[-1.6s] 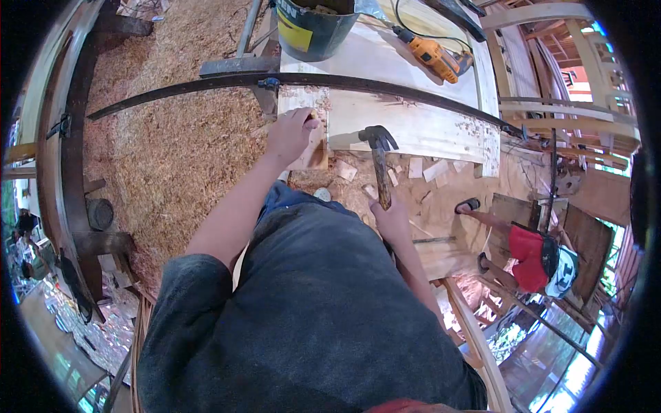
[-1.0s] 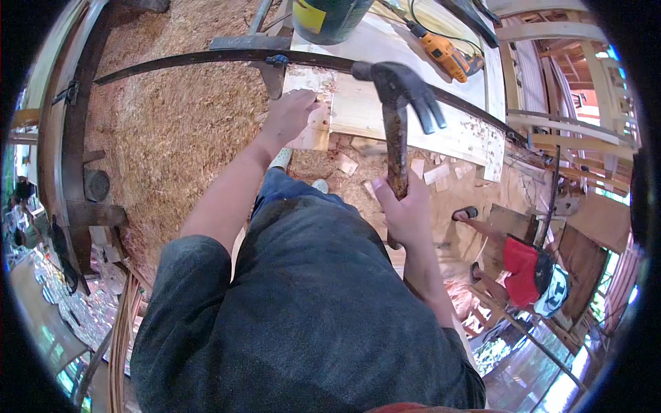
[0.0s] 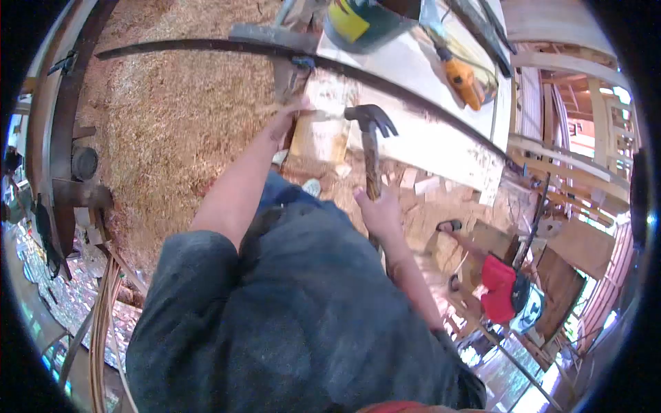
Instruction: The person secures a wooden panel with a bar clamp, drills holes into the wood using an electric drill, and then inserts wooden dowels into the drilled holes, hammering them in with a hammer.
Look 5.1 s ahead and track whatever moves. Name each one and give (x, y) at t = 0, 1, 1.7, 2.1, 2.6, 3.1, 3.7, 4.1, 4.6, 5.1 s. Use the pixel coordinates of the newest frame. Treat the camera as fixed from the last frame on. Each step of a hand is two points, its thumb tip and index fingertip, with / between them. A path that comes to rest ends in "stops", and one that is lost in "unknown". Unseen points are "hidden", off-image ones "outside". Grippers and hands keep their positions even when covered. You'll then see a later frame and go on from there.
claw hammer with wooden handle: (371, 160) (383, 139) (535, 233) (412, 183) (375, 168) (364, 152) (371, 151) (405, 158) (401, 172) (398, 171)
right hand: (366, 187)/(371, 190) (359, 182)/(364, 189) (454, 168)/(458, 169) (367, 180)/(373, 186) (358, 181)/(365, 187) (358, 187)/(367, 188) (358, 178)/(364, 185) (392, 180)/(399, 191) (395, 197)/(402, 206) (393, 197)/(400, 201)

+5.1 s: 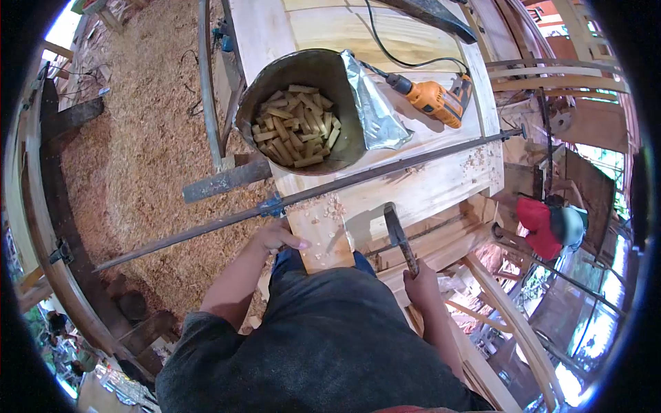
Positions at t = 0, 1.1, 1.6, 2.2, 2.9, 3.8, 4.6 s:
claw hammer with wooden handle: (404, 244) (405, 241) (403, 243) (405, 240) (402, 241) (410, 237) (501, 235)
small wooden dowel: hidden hidden hidden hidden hidden (392, 175) (475, 141)
left hand: (302, 247)/(313, 225) (310, 123)/(315, 122) (318, 128)/(318, 117) (327, 111)/(310, 103) (266, 130)/(271, 124) (438, 215)/(433, 198) (501, 159)/(496, 154)
right hand: (407, 273)/(414, 270) (402, 268)/(408, 263) (396, 266)/(401, 265) (398, 266)/(406, 268) (399, 268)/(403, 263) (406, 269)/(410, 260) (497, 252)/(496, 256)

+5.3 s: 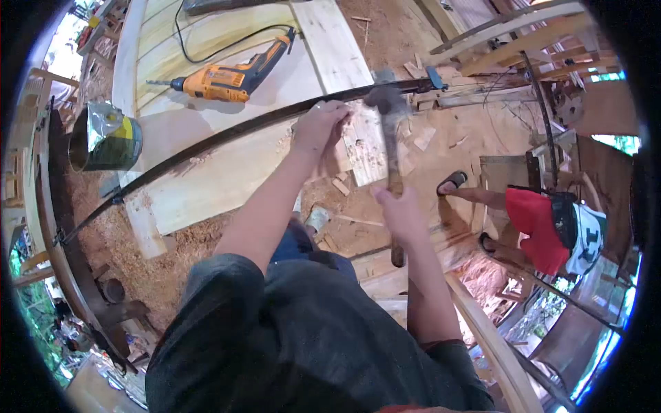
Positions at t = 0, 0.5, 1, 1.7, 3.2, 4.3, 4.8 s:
claw hammer with wooden handle: (393, 160) (382, 169) (388, 158) (476, 93) (412, 132) (409, 156) (403, 144)
left hand: (344, 117)/(345, 109) (320, 107)/(324, 99) (324, 200)/(331, 199) (337, 165)/(340, 159) (338, 148)/(337, 142) (335, 149)/(334, 143) (333, 146)/(330, 141)
right hand: (381, 181)/(389, 180) (364, 197)/(372, 199) (378, 189)/(387, 186) (451, 141)/(458, 138) (406, 167)/(413, 167) (405, 191)/(412, 194) (408, 176)/(416, 175)

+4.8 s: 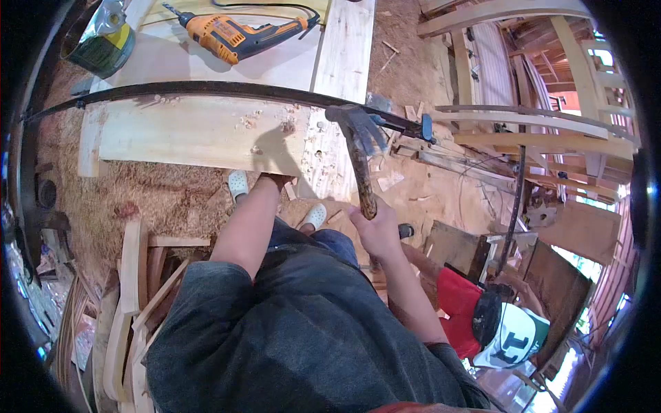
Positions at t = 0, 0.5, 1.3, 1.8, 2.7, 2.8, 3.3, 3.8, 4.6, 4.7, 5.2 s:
claw hammer with wooden handle: (362, 176) (349, 168) (346, 191) (385, 237) (392, 216) (414, 217) (402, 201) (374, 201) (552, 339) (521, 321) (524, 332)
small wooden dowel: hidden hidden hidden (310, 134) (324, 147) (322, 146) (319, 146) (318, 146) (314, 155) stops
left hand: (296, 148)/(296, 141) (299, 148)/(299, 140) (263, 224)/(267, 213) (305, 144)/(308, 128) (326, 156)/(324, 144) (322, 155)/(324, 144) (318, 156)/(321, 145) (321, 152)/(320, 140) (312, 185)/(316, 165) stops
right hand: (352, 210)/(361, 212) (348, 204)/(357, 202) (352, 223)/(361, 224) (378, 272)/(385, 268) (380, 261)/(384, 258) (388, 267)/(395, 264) (379, 241)/(384, 239) (361, 229)/(367, 228) (519, 312)/(530, 296) (440, 255)/(448, 242) (488, 286)/(493, 267)

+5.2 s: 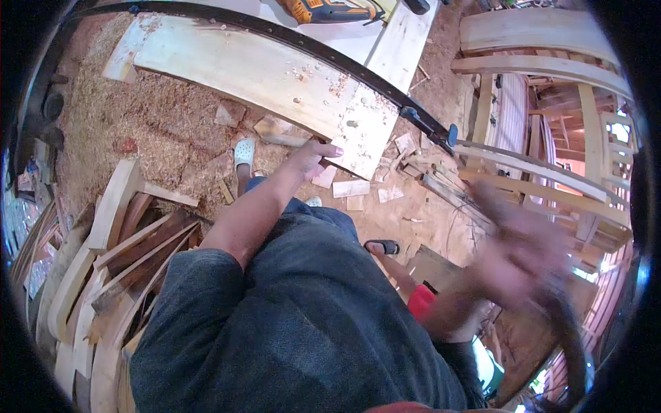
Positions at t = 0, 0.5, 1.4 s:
claw hammer with wooden handle: (549, 294) (555, 279) (442, 170)
right hand: (517, 247)/(521, 230) (552, 264)/(541, 251) (388, 204)/(391, 211)

